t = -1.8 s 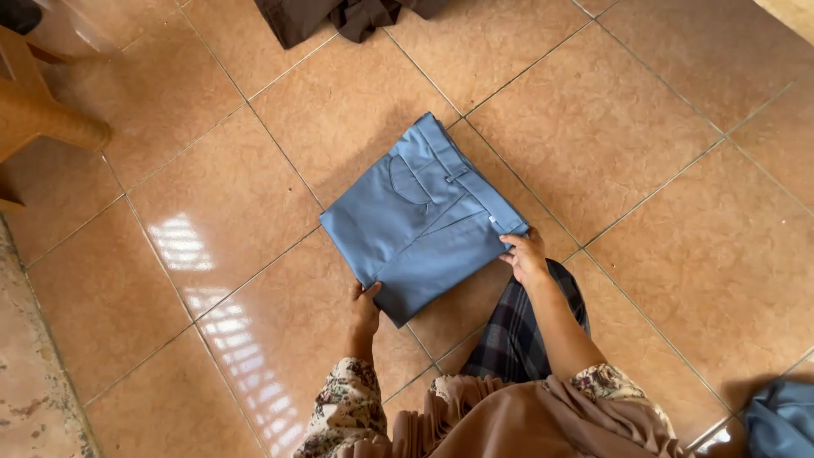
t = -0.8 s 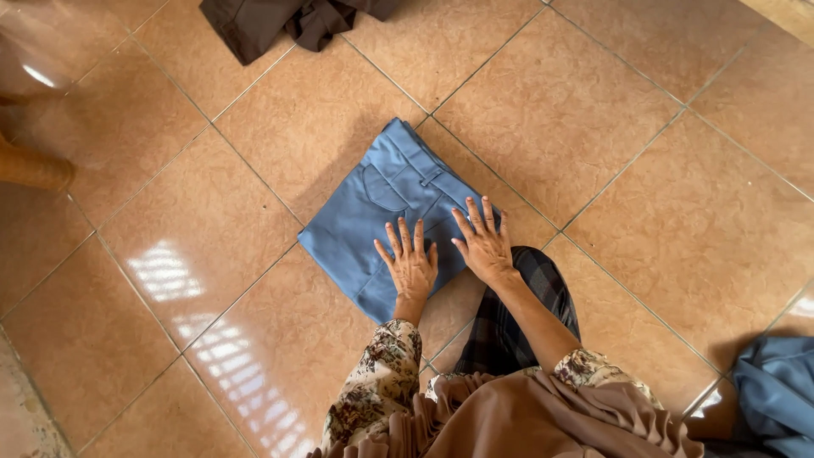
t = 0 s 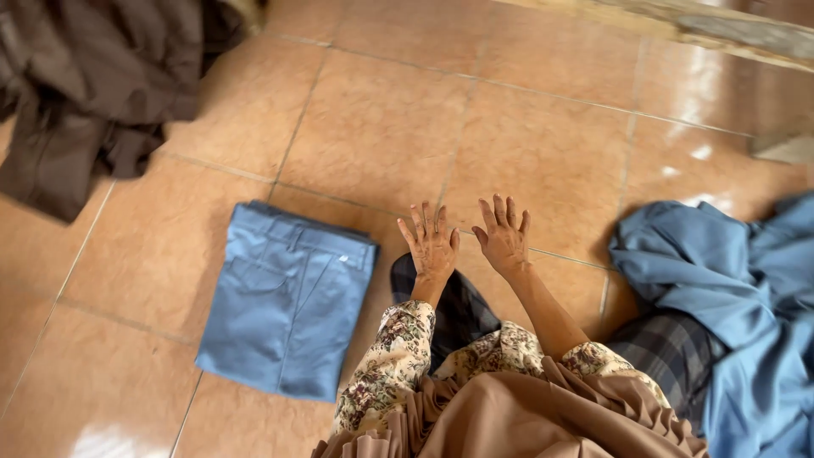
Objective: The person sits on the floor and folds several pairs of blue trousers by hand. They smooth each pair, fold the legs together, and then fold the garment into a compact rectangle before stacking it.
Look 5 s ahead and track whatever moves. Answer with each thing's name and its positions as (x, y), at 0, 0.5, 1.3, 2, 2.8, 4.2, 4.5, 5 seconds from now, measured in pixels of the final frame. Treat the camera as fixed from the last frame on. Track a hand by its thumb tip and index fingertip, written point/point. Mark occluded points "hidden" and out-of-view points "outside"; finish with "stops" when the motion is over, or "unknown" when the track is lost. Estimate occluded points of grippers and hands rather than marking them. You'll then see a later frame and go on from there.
blue trousers: hidden outside outside outside outside (756, 385) (752, 380) (716, 359)
left hand: (456, 228)/(443, 206) (564, 245)/(557, 218) (787, 388)/(810, 377) outside (612, 266)/(606, 258) (565, 283)/(549, 278) (561, 248)/(551, 238) (537, 239)/(515, 232)
right hand: (473, 229)/(481, 199) (580, 246)/(601, 225) outside outside outside (605, 289)/(615, 280) (604, 275)/(619, 265) (576, 289)/(575, 268)

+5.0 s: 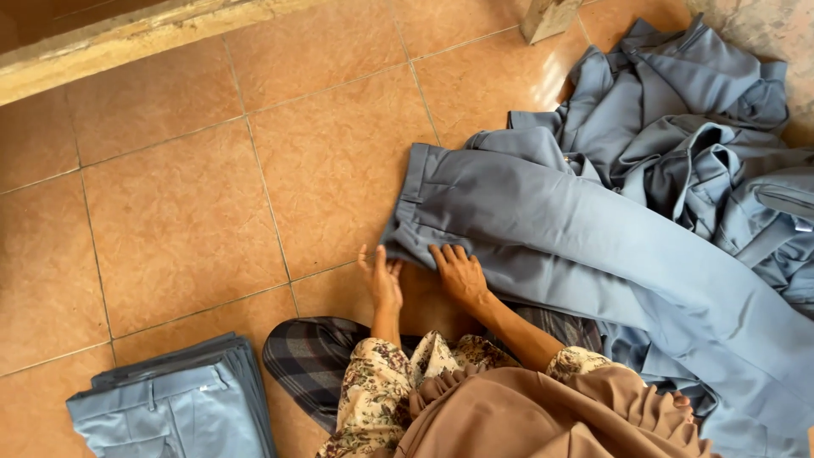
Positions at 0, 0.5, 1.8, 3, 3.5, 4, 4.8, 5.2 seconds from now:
blue trousers: (591, 248) (565, 241) (356, 231) (264, 253) (264, 256) (248, 259) stops
left hand: (380, 245)/(364, 244) (384, 232)/(386, 249) (292, 281)/(266, 264) (241, 282)/(265, 267) (248, 295)/(268, 298) (240, 293)/(263, 296) (245, 298)/(267, 305) (241, 301)/(262, 309)
right hand: (442, 266)/(431, 247) (435, 264)/(423, 249) (396, 286)/(379, 267) (421, 299)/(422, 265) (429, 277)/(440, 268) (395, 246)/(405, 245) (414, 249)/(428, 242) (425, 261)/(412, 212)

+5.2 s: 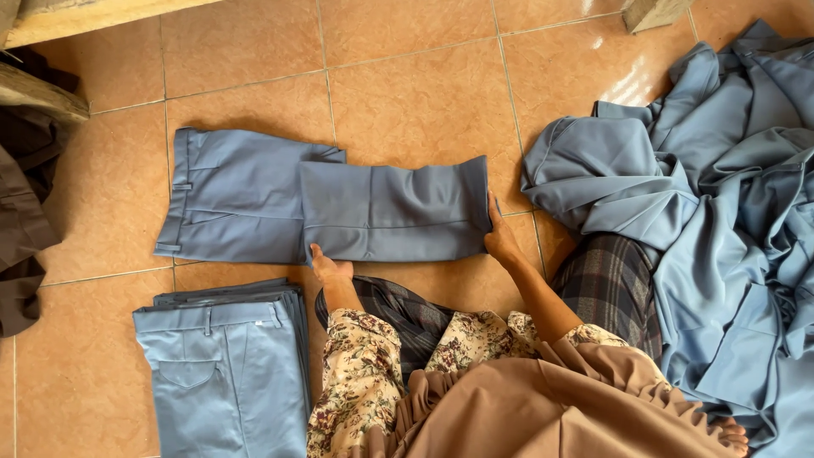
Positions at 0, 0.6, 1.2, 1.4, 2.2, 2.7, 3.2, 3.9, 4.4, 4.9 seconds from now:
blue trousers: (326, 206) (325, 206) (326, 203) (326, 204) (329, 207) (419, 203) (388, 212) (376, 207) (368, 204) (421, 211)
left hand: (303, 249)/(317, 262) (305, 248)/(319, 261) (307, 252)/(322, 264) (307, 255)/(322, 264) (314, 242)/(326, 258) (451, 262)/(456, 269) (506, 301)/(499, 268) (382, 233)/(368, 222) (369, 247)/(354, 223) (440, 267)/(429, 236)
right hand: (491, 239)/(487, 188) (478, 234)/(486, 211) (493, 214)/(501, 203) (492, 221)/(500, 210) (473, 225)/(481, 212) (618, 207)/(621, 166) (503, 212)/(503, 149) (510, 248)/(520, 228) (493, 255)/(503, 232) (531, 247)/(533, 214)

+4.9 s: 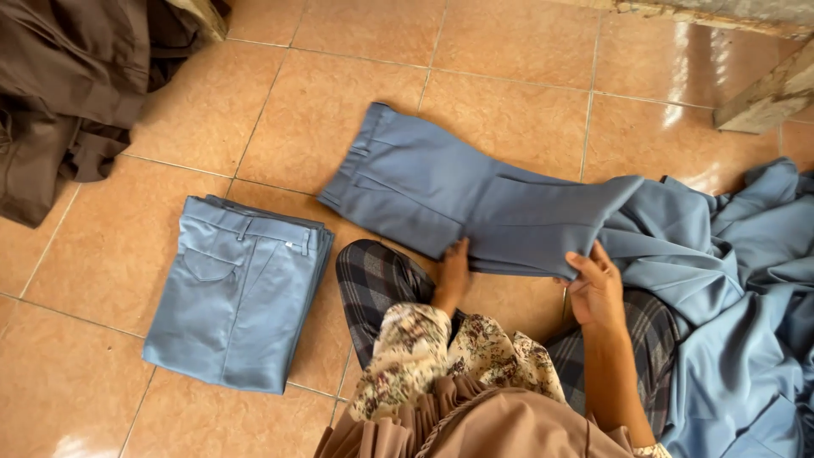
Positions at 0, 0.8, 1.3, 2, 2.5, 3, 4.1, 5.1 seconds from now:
blue trousers: (471, 204) (486, 223) (495, 221) (460, 222) (466, 219) (474, 216) (287, 194) (239, 298)
left hand: (464, 270)/(464, 238) (497, 325)/(496, 327) (432, 230)/(414, 226) (431, 225)/(409, 218) (497, 208)/(496, 209) (476, 258)/(465, 257) (224, 257)/(214, 245) (243, 367)/(232, 371)
right hand: (566, 253)/(577, 227) (482, 281)/(498, 256) (495, 288)/(517, 252) (499, 294)/(495, 253) (494, 263)/(491, 264) (502, 258)/(500, 257) (346, 138)/(362, 112) (294, 261)/(305, 232)

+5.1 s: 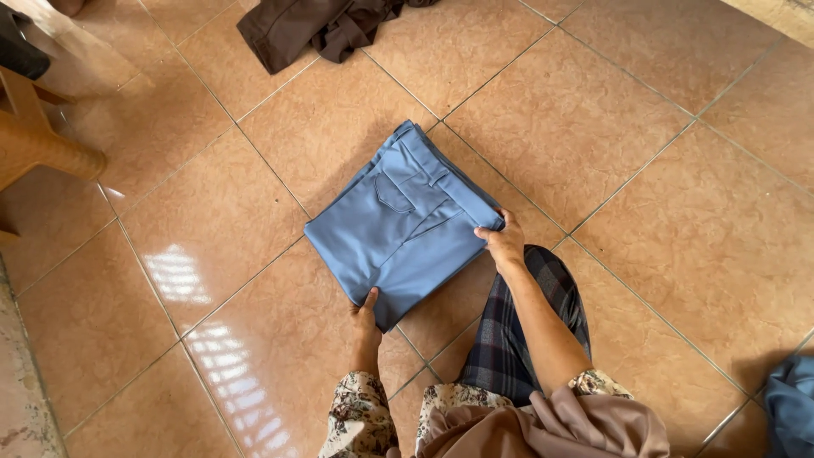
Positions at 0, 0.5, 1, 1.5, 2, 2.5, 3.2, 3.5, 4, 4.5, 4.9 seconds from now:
left hand: (377, 286)/(365, 282) (407, 251)/(382, 226) (531, 228)/(519, 197) (673, 287)/(675, 251) outside outside outside outside outside outside outside
right hand: (473, 227)/(494, 207) (453, 235)/(458, 203) (542, 231)/(563, 201) (680, 296)/(722, 280) outside outside outside outside outside outside outside

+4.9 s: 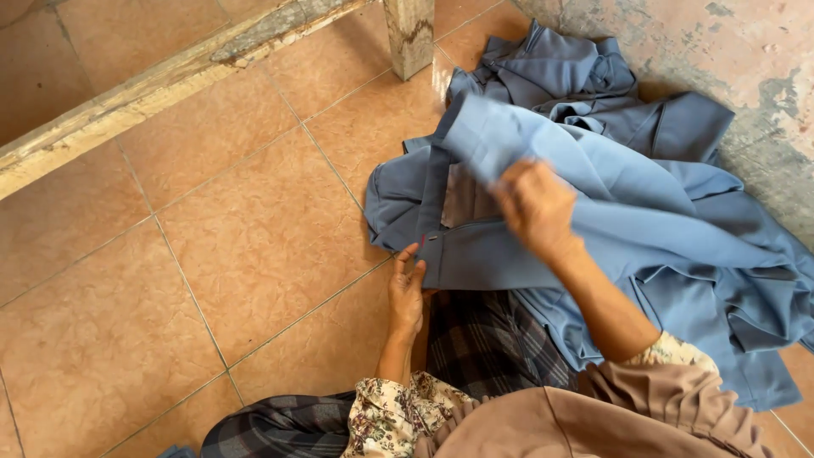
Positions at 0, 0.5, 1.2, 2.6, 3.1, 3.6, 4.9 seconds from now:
blue trousers: (591, 210) (575, 223) (476, 230) (347, 285) (215, 347) (207, 349) (207, 362)
left hand: (419, 263)/(413, 247) (438, 257)/(429, 268) (272, 248)/(269, 256) (243, 323)/(260, 336) (106, 426)/outside (313, 348)/(306, 336) (281, 373)/(283, 366)
right hand: (494, 182)/(507, 192) (452, 288)/(451, 283) (417, 302)/(426, 283) (315, 334)/(296, 331) (356, 352)/(319, 346) (367, 276)/(355, 269) (408, 285)/(430, 269)

